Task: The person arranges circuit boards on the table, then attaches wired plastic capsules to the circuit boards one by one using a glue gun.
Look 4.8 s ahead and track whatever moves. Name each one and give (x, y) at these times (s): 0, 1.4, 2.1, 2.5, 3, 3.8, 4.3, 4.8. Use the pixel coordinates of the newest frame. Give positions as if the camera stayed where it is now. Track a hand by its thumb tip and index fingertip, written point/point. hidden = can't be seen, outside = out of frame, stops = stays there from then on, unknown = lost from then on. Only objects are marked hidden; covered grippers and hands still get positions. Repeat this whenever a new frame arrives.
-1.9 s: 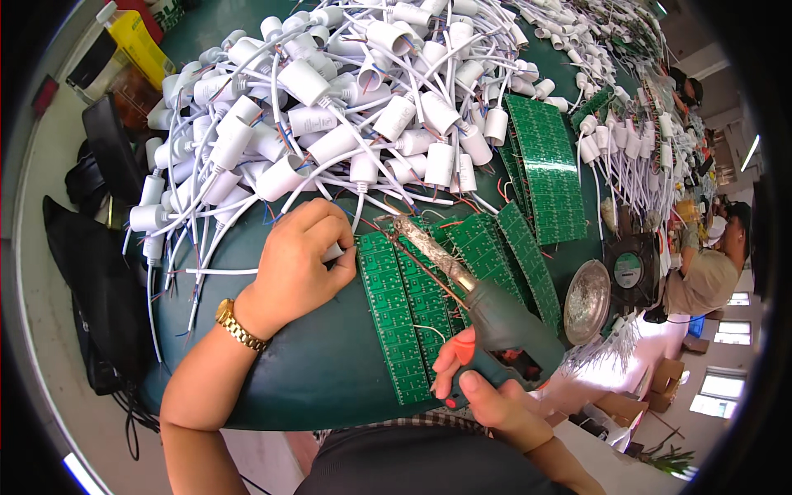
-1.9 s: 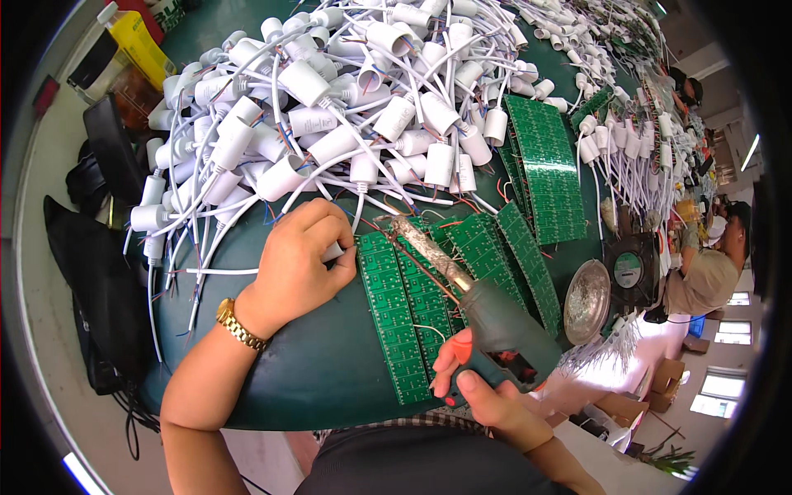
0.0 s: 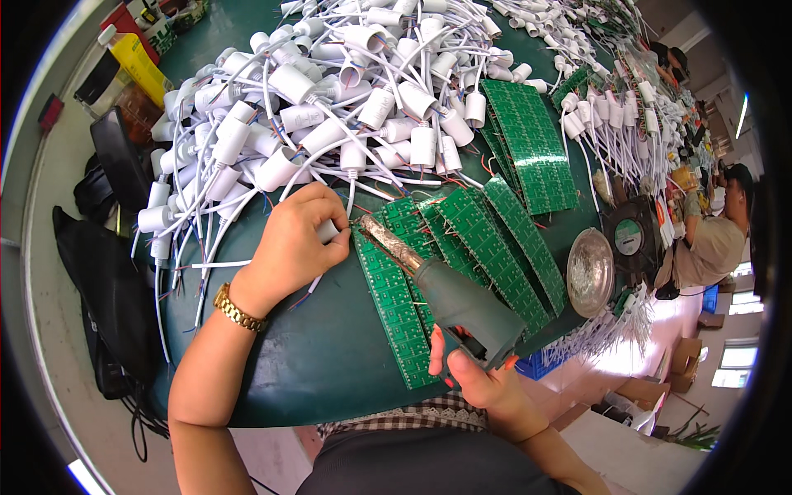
dark green soldering/glue gun: (455, 301) (480, 306) (470, 315) (469, 322) (481, 328) (445, 339) (449, 333) (473, 334)
white wired plastic capsule: hidden hidden (274, 157) (292, 203) (316, 257) (324, 253) stops
left hand: (337, 236)/(337, 227) (333, 231)/(332, 225) (278, 169)/(276, 136) (46, 178)/(37, 140) (330, 250)/(335, 244) (341, 253)/(341, 244) stops
right hand: (437, 359)/(438, 345) (448, 358)/(446, 320) (442, 369)/(435, 327) (432, 382)/(423, 337) (448, 393)/(442, 340) (426, 398)/(424, 368) (429, 394)/(431, 372) (447, 387)/(435, 348)

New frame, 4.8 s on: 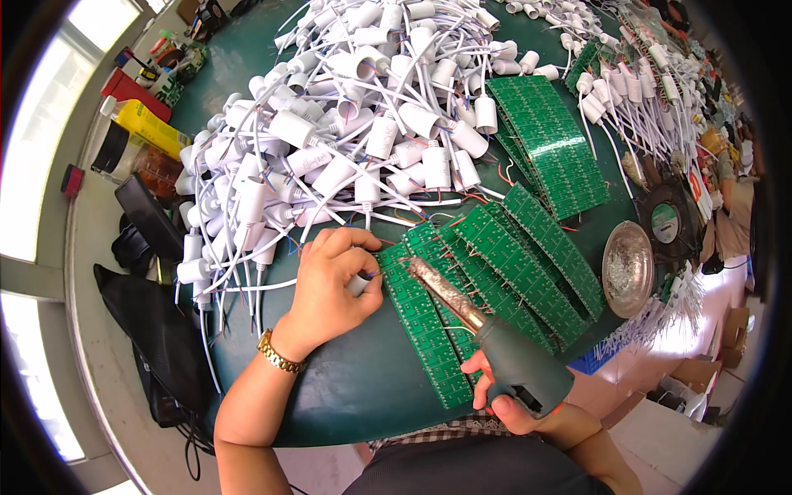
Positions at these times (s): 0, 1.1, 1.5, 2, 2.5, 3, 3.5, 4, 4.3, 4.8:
dark green soldering/glue gun: (507, 350) (537, 350) (539, 348) (496, 349) (483, 346) (543, 354) (562, 347) (611, 347) (597, 353) (554, 366)
white wired plastic capsule: hidden hidden hidden hidden hidden hidden hidden hidden (216, 183) (358, 308)
right hand: (480, 406)/(471, 366) (543, 416)/(499, 361) (545, 412)/(497, 354) (477, 404)/(475, 388) (471, 404)/(471, 383) (524, 423)/(505, 361) (544, 409)/(528, 355) (595, 402)/(570, 356) (584, 404)/(557, 360) (546, 424)/(520, 376)

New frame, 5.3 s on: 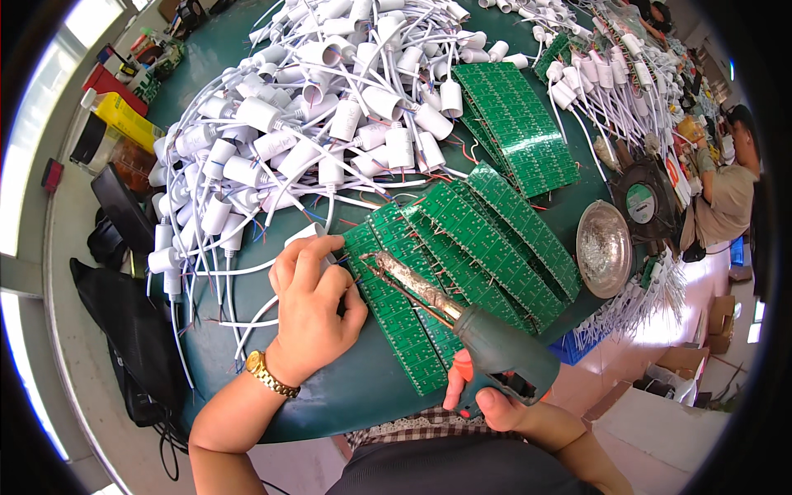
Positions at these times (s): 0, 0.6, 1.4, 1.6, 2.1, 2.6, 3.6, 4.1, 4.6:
dark green soldering/glue gun: (488, 337) (474, 357) (486, 356) (491, 353) (498, 353) (480, 339) (485, 342) (506, 360) (548, 338)
green circuit board strip: (394, 312) (394, 312) (394, 312) (394, 312) (394, 312) (394, 312) (394, 312) (394, 312) (400, 347)
left hand: (343, 293)/(345, 287) (338, 286)/(339, 282) (343, 282)/(340, 276) (342, 282)/(339, 279) (338, 280)/(335, 277) (341, 279)/(338, 279) (344, 278)/(339, 278) (340, 279)/(341, 258) (344, 313)/(385, 260)
right hand: (479, 404)/(453, 353) (449, 408)/(447, 393) (467, 413)/(457, 375) (470, 416)/(460, 372) (473, 420)/(462, 365) (463, 400)/(449, 352) (469, 405)/(456, 362) (494, 423)/(468, 365) (539, 394)/(509, 347)

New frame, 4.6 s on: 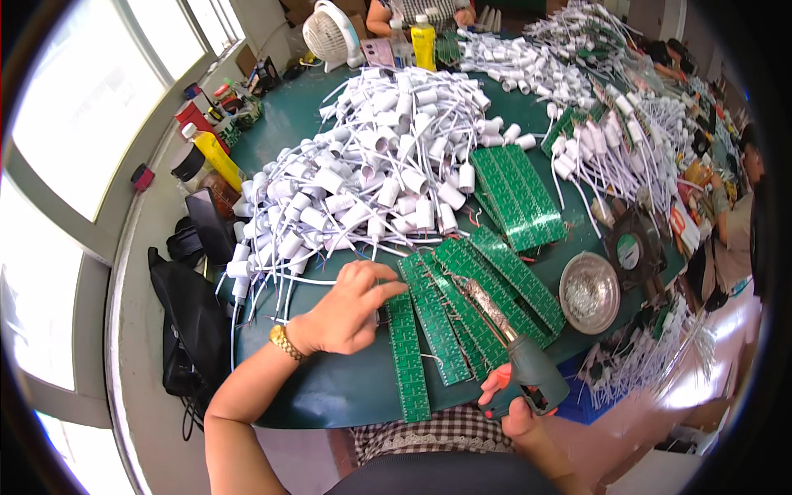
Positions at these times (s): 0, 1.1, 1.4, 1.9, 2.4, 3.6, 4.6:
dark green soldering/glue gun: (530, 360) (528, 355) (507, 345) (498, 375) (498, 376) (504, 390) (492, 403)
white wired plastic capsule: hidden (397, 389) (371, 363) (373, 345) (376, 327) stops
left hand: (370, 325)/(404, 288) (410, 393)/(409, 366) (388, 366)/(392, 354) (394, 365)/(402, 358) (384, 340)/(385, 336) stops
right hand: (517, 405)/(498, 369) (522, 400)/(499, 360) (502, 386)/(483, 355) (488, 411)/(475, 376) (483, 417)/(467, 394) (486, 428)/(477, 406) (468, 437)/(471, 421)

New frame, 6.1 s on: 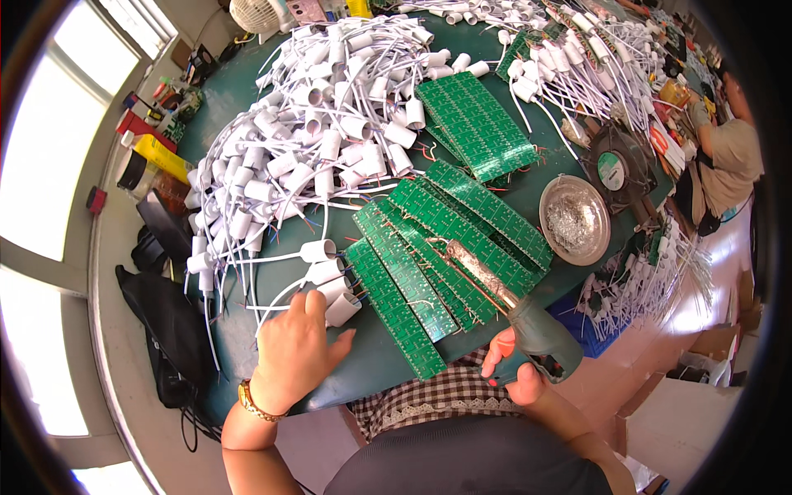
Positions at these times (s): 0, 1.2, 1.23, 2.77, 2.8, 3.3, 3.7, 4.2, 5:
dark green soldering/glue gun: (536, 328) (526, 334) (523, 334) (488, 343) (489, 345) (493, 358) (492, 370) (492, 374) (483, 376)
white wired plastic capsule: hidden (195, 180) (196, 180) hidden hidden hidden (359, 321) (353, 320) hidden
left hand: (341, 333)/(321, 306) (198, 200)/(200, 180) (203, 204)/(204, 183) (345, 324)/(346, 313) (346, 323)/(347, 314) (361, 314)/(364, 311) (363, 316)/(362, 311) (357, 313)/(357, 308) (358, 313)/(356, 309)
right hand: (529, 373)/(501, 336) (512, 379)/(490, 346) (508, 379)/(486, 346) (469, 386)/(457, 358) (471, 387)/(459, 357) (475, 399)/(462, 364) (474, 389)/(460, 377) (476, 382)/(457, 370) (472, 399)/(461, 378)

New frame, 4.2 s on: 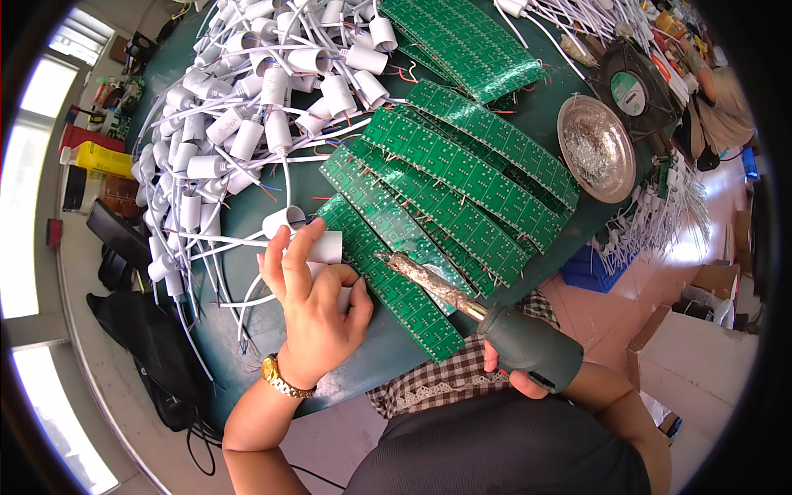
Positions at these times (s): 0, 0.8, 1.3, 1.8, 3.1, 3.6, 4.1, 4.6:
dark green soldering/glue gun: (517, 337) (507, 340) (535, 323) (528, 331) (543, 314) (541, 316) (560, 300) (570, 299)
left hand: (348, 287)/(347, 283) (349, 287)/(346, 283) (353, 285)/(347, 282) (356, 291)/(348, 294) (354, 291)/(348, 297) (350, 297)/(352, 282) (268, 218)/(271, 159) (149, 120)/(155, 111)
right hand: (502, 350)/(476, 335) (499, 369)/(481, 344) (522, 368)/(497, 345) (527, 379)/(495, 338) (533, 368)/(501, 330) (522, 365)/(508, 329) (559, 357)/(522, 311) (565, 348)/(530, 307)

